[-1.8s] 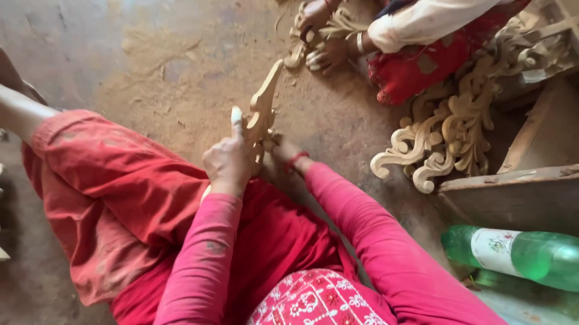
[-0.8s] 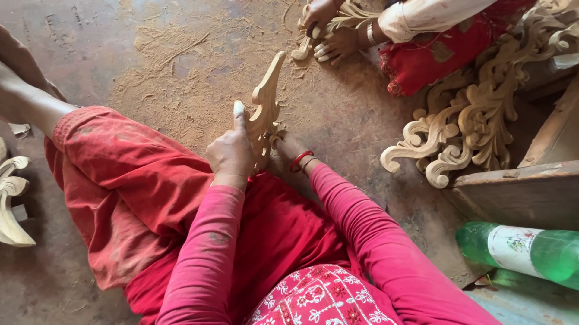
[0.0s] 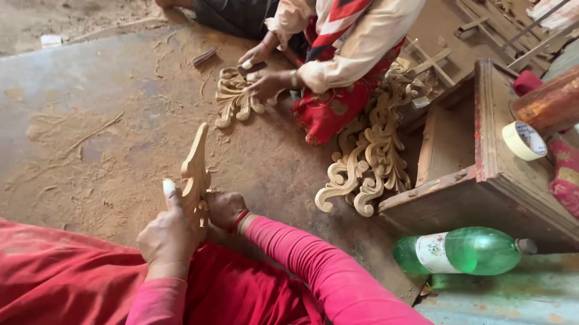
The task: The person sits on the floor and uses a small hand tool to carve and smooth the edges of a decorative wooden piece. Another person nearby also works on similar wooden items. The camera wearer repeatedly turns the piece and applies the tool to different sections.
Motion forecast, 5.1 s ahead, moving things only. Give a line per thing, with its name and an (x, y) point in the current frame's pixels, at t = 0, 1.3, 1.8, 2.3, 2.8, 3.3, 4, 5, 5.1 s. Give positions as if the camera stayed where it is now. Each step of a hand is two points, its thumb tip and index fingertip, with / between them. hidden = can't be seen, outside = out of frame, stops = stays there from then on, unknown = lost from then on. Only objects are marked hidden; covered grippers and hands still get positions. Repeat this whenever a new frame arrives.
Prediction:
carved wooden leaf ornament: (195, 185) (206, 173) (207, 174) (207, 178) (211, 175) (201, 164) (201, 175) (151, 201) (154, 200)
left hand: (192, 214)/(165, 185) (194, 200)/(181, 170) (195, 201)/(182, 172) (197, 206)/(183, 174) (198, 204)/(187, 171) (197, 193)/(180, 166) (189, 203)/(172, 170) (123, 238)/(98, 217) (124, 245)/(103, 223)
right hand: (202, 204)/(207, 200) (208, 190)/(207, 189) (209, 192)/(208, 190) (212, 195)/(209, 192) (213, 196)/(210, 191) (209, 189)/(211, 186) (203, 192)/(204, 197) (223, 209)/(220, 208) (220, 211)/(215, 209)

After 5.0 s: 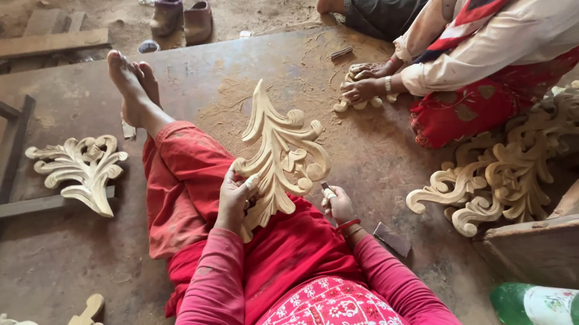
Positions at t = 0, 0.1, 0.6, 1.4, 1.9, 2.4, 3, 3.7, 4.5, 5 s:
carved wooden leaf ornament: (279, 158) (280, 159) (281, 169) (291, 154) (306, 160) (299, 171) (296, 173) (306, 171) (319, 165) (320, 160)
small dark sanding tool: (326, 188) (323, 190) (325, 186) (327, 177) (317, 179) (306, 181) (309, 186) (316, 181) hidden hidden
left hand: (255, 176)/(246, 158) (254, 182)/(246, 163) (253, 194)/(249, 172) (279, 176)/(253, 141) (291, 167)/(287, 138) (288, 173)/(290, 137) (283, 177)/(277, 145) (295, 174)/(298, 146) (308, 175)/(316, 151) (302, 177)/(311, 149)
right hand: (326, 189)/(323, 188) (322, 189)/(319, 186) (297, 178)/(300, 155) (330, 180)/(329, 178) (311, 172)/(312, 170) (305, 179)/(307, 179) (307, 183)/(306, 192) (308, 182)/(303, 178) (303, 177)/(300, 180) (307, 172)/(306, 173)

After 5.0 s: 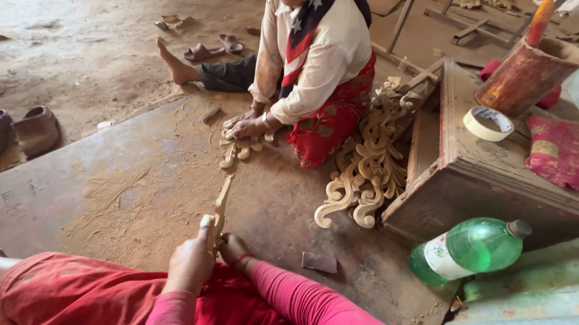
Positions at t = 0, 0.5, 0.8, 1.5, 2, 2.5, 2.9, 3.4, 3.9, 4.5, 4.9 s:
carved wooden leaf ornament: (217, 221) (212, 232) (220, 222) (213, 221) (210, 217) (206, 232) (208, 242) (191, 244) (203, 236) (194, 238) (196, 234)
small dark sanding tool: hidden (222, 238) hidden hidden hidden hidden (225, 248) (211, 273) hidden hidden hidden
left hand: (205, 247)/(204, 215) (203, 250)/(197, 216) (208, 250)/(208, 218) (219, 249)/(210, 218) (210, 245)/(202, 213) (204, 252)/(196, 224) (188, 266)/(183, 226) (180, 263)/(162, 228) (192, 261)/(183, 226) (185, 255)/(173, 220) (188, 255)/(174, 221)
right hand: (213, 238)/(213, 239) (209, 237)/(204, 241) (210, 237)/(205, 241) (213, 240)/(208, 243) (212, 237)/(208, 239) (206, 236)/(203, 234) (216, 248)/(216, 246) (214, 276)/(212, 270) (206, 275)/(209, 268) (200, 270)/(195, 261) (200, 264)/(193, 258)

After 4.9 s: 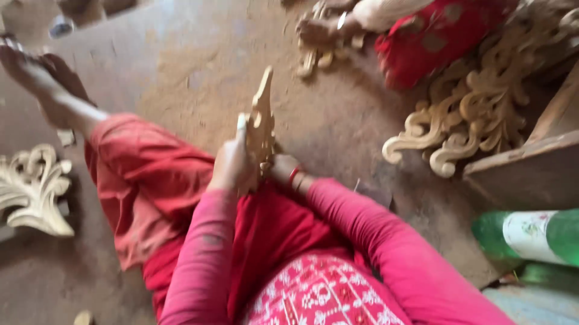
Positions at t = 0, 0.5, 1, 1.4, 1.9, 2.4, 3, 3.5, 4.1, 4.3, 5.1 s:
carved wooden leaf ornament: (260, 131) (257, 132) (255, 135) (258, 132) (263, 129) (262, 123) (267, 127) (265, 126) (265, 120) (267, 119) (257, 125)
left hand: (250, 149)/(241, 112) (244, 148)/(235, 110) (243, 151)/(228, 115) (246, 151)/(234, 114) (253, 149)/(244, 112) (251, 146)/(242, 111) (257, 160)/(249, 121) (258, 152)/(248, 117) (262, 144)/(248, 108) (262, 149)/(251, 112) (260, 156)/(236, 115)
right hand: (258, 160)/(253, 152) (260, 165)/(260, 165) (266, 169)/(265, 165) (267, 172)/(265, 167) (265, 167)/(266, 159) (262, 158)/(265, 154) (264, 166)/(265, 162) (260, 161)/(265, 162) (264, 162)/(263, 138) (271, 158)/(272, 139) (261, 157)/(267, 159)

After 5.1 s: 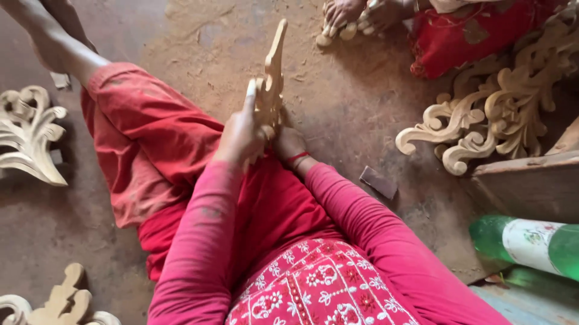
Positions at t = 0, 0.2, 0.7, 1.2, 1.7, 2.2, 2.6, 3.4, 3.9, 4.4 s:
carved wooden leaf ornament: (269, 93) (270, 100) (285, 104) (267, 74) (278, 67) (267, 78) (278, 77) (306, 38) (325, 35) (315, 55)
small dark sanding tool: hidden hidden hidden (259, 110) (272, 103) (261, 110) (264, 114) (286, 109) hidden hidden
left hand: (267, 127)/(248, 80) (271, 153)/(238, 117) (274, 131)/(267, 103) (261, 76)/(250, 68) (278, 69)/(274, 51) (281, 56)/(279, 43) (290, 58)/(287, 37) (301, 47)/(311, 24) (316, 54)/(329, 26) (313, 59)/(322, 42)
right hand: (266, 128)/(272, 132) (270, 133)/(274, 131) (260, 133)/(264, 130) (260, 110)/(261, 110) (272, 109)/(273, 108) (269, 117)/(264, 104) (270, 120)/(271, 114) (289, 124)/(281, 109) (295, 121)/(289, 107) (276, 141)/(279, 137)

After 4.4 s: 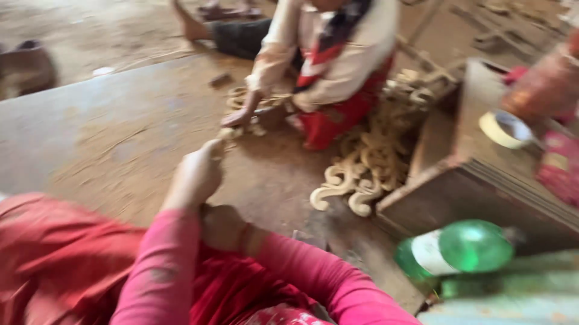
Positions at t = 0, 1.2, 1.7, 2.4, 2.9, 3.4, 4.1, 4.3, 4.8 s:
carved wooden leaf ornament: (217, 153) (209, 168) (197, 174) (192, 181) (193, 180) (192, 181) (206, 156) (198, 150) (203, 142)
small dark sanding tool: hidden (199, 213) (193, 215) (188, 214) (185, 214) (185, 216) hidden hidden hidden
left hand: (216, 157)/(220, 143) (207, 161)/(211, 146) (199, 161)/(202, 146) (196, 162)/(199, 147) (197, 168)/(194, 150) (195, 165)/(197, 149) (197, 159)/(203, 145) (202, 152)/(206, 140) (204, 154)/(208, 133)
right hand: (200, 233)/(203, 229) (198, 229)/(191, 216) (198, 231)/(186, 217) (192, 229)/(181, 214) (188, 238)/(178, 220) (190, 234)/(179, 216) (195, 224)/(189, 217) (198, 222)/(191, 215) (206, 218)/(203, 214)

